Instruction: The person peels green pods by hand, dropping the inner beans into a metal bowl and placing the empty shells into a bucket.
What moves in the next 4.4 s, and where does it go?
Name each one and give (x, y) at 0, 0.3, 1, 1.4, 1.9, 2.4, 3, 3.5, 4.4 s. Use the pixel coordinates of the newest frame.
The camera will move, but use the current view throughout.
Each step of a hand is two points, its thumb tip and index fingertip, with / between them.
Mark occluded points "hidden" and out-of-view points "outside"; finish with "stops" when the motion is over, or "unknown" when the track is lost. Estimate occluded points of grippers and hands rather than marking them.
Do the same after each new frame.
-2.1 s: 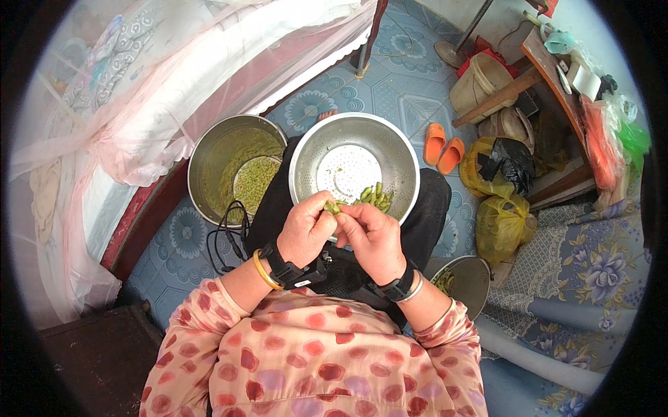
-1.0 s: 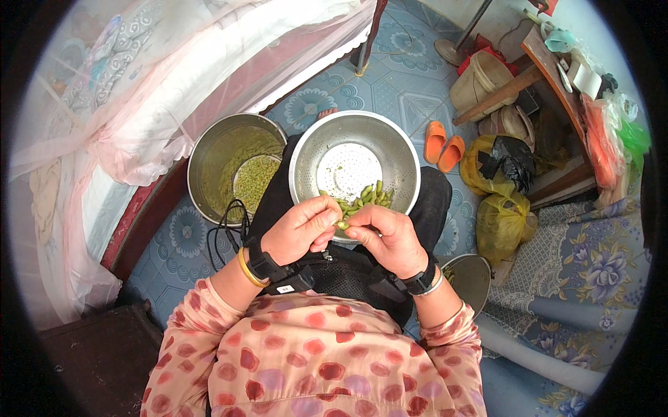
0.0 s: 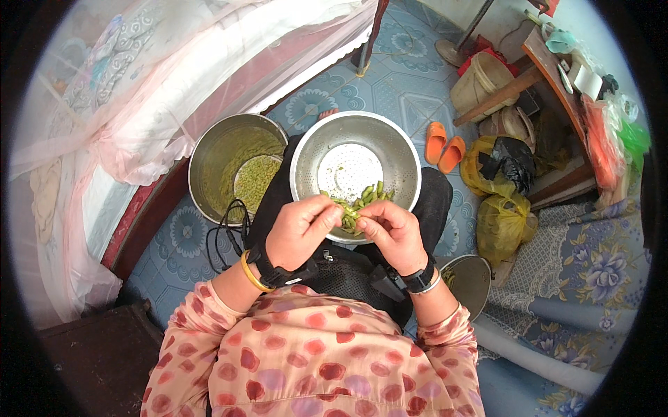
green bean pod: (350, 214) (347, 212) (343, 233) (342, 219) (345, 214) (346, 217) (352, 219) stops
left hand: (339, 216)/(337, 215) (347, 219)/(342, 221) (340, 221)/(336, 241) (335, 212)/(337, 223) (338, 213)/(339, 220) (345, 219)/(342, 222) (348, 224)/(346, 228) (351, 227)/(346, 222) (351, 223)/(354, 226)
right hand: (360, 224)/(360, 219) (354, 225)/(360, 220) (348, 242)/(352, 236) (353, 223)/(358, 213) (347, 225)/(350, 214) (348, 227)/(350, 221) (357, 224)/(357, 219) (361, 223)/(364, 215) (365, 220)/(367, 214)

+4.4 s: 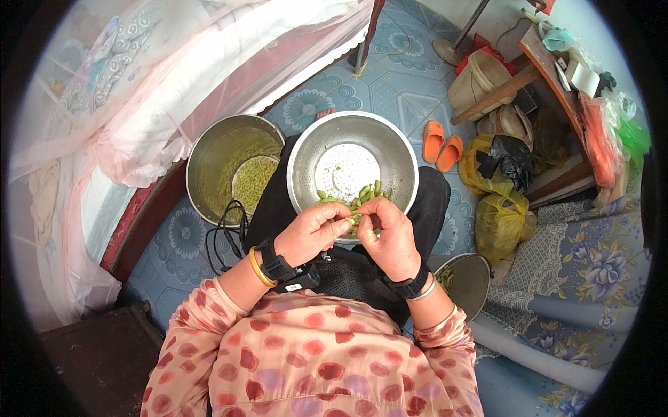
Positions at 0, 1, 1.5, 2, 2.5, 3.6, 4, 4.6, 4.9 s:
green bean pod: hidden hidden hidden hidden (362, 200) (341, 208) (350, 204) (350, 199) (356, 203)
left hand: (348, 223)/(351, 226) (320, 203)/(328, 198) (320, 198)/(334, 198) (320, 200)/(333, 200) (332, 205)/(341, 209) (340, 218)/(339, 217) (335, 207)/(338, 213) (332, 203)/(336, 203) (339, 207)/(343, 202)
right hand: (362, 219)/(364, 213) (475, 276)/(476, 275) (399, 229)/(399, 224) (373, 210)/(380, 207) (366, 205)/(370, 200) (354, 222)/(361, 212) (353, 216)/(357, 202) (366, 215)/(367, 211) (375, 204)/(372, 193)

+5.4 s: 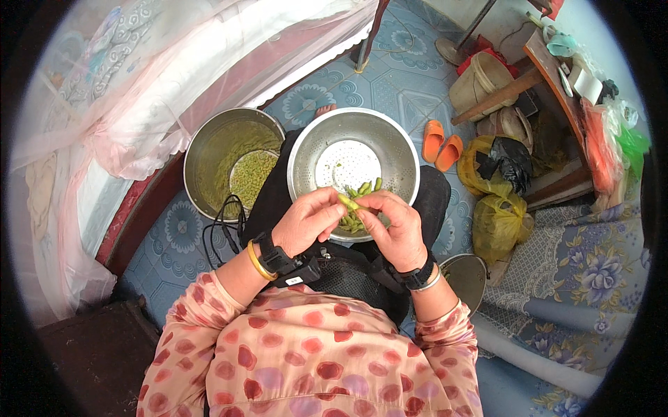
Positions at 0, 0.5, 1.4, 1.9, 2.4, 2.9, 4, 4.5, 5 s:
green bean pod: (348, 202) (342, 208) (347, 209) (349, 222) (337, 223) (346, 220) (350, 219) (452, 231) hidden
left hand: (342, 207)/(345, 212) (340, 215)/(344, 219) (344, 217)/(350, 221) (345, 218)/(343, 222) (343, 227)/(337, 223) (344, 224)/(345, 224) (342, 216)/(355, 221) (271, 158)/(290, 163) (215, 134)/(226, 136)
right hand: (360, 215)/(363, 204) (353, 223)/(359, 213) (367, 204)/(355, 210) (355, 219)/(353, 218) (351, 226)/(348, 223) (357, 226)/(354, 217) (357, 226)/(356, 211) (463, 235)/(464, 229) (457, 268)/(460, 263)

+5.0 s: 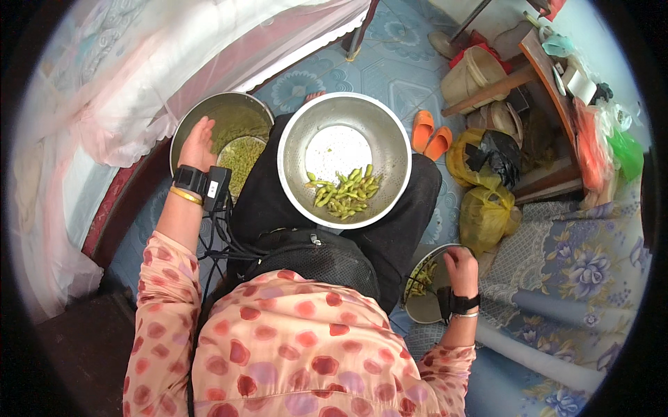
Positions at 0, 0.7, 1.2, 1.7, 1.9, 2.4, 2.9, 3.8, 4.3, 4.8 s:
green bean pod: hidden hidden (355, 178) (350, 190) (343, 185) (336, 184) (356, 215) (343, 198) (338, 201) (338, 203)
left hand: (203, 117)/(215, 120) (241, 135)/(259, 130) (309, 171)/(322, 174) (335, 188)/(340, 190) (327, 183)/(331, 185) (322, 181)/(328, 183) (343, 211)/(343, 215) (347, 205)/(348, 211) (337, 209)/(339, 213) (338, 210)/(336, 213)
right hand: (447, 257)/(450, 252) (355, 200)/(358, 196) (364, 184)/(363, 176) (361, 201)/(358, 189) (410, 208)/(409, 201) (460, 276)/(461, 275) (385, 231)/(389, 210) (356, 215)/(361, 203) (350, 216)/(356, 207) (351, 209)/(349, 207)

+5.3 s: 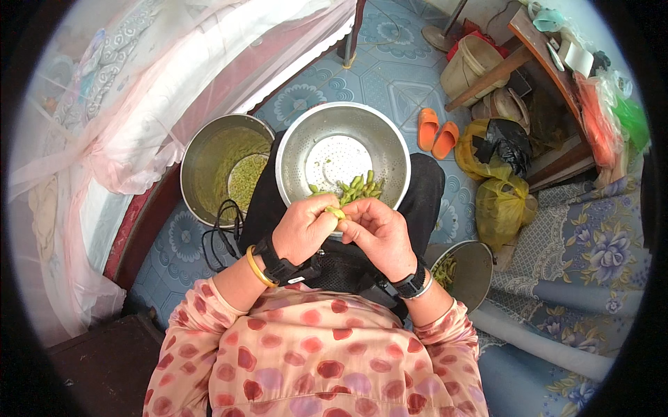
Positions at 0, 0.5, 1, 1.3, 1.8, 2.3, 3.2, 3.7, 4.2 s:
green bean pod: (336, 213) (342, 216) (337, 212) (329, 219) (333, 217) (417, 204) hidden hidden hidden
left hand: (335, 216)/(331, 223) (342, 223)/(338, 223) (343, 219)/(340, 219) (335, 227)/(330, 219) (334, 223)/(338, 211) (260, 171)/(273, 166) (222, 154)/(229, 142) (256, 165)/(266, 153) (329, 204)/(334, 191)
right hand: (345, 220)/(343, 214) (355, 213)/(348, 214) (350, 218)/(348, 214) (343, 230)/(341, 219) (347, 225)/(347, 217) (429, 213)/(427, 206) (402, 215)/(400, 210) (357, 190)/(355, 192) (346, 195)/(347, 190)

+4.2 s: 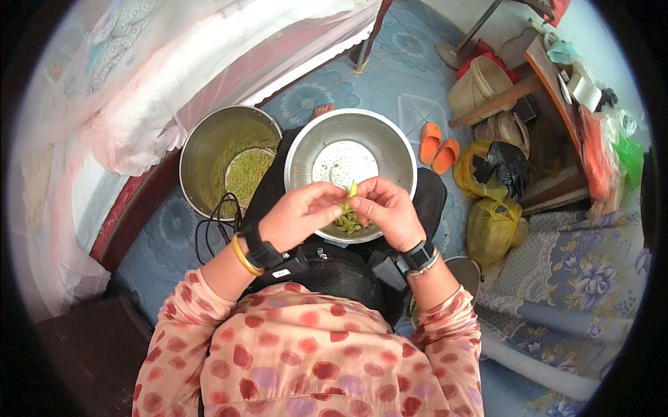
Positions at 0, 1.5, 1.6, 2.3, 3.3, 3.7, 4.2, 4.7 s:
green bean pod: (352, 192) (342, 208) (341, 208) (343, 209) (336, 224) (335, 223) (377, 218) (413, 229)
left hand: (337, 210)/(343, 197) (337, 211)/(342, 222) (337, 211)/(342, 221) (343, 218)/(346, 223) (342, 233)/(339, 228) (335, 228)/(338, 224) (251, 155)/(263, 150) (201, 136)/(219, 136)
right hand: (355, 203)/(356, 198) (354, 227)/(357, 215) (353, 227)/(356, 215) (353, 222)/(351, 221) (351, 234)/(351, 226) (348, 235)/(346, 226) (389, 232)/(388, 222) (421, 240)/(421, 233)

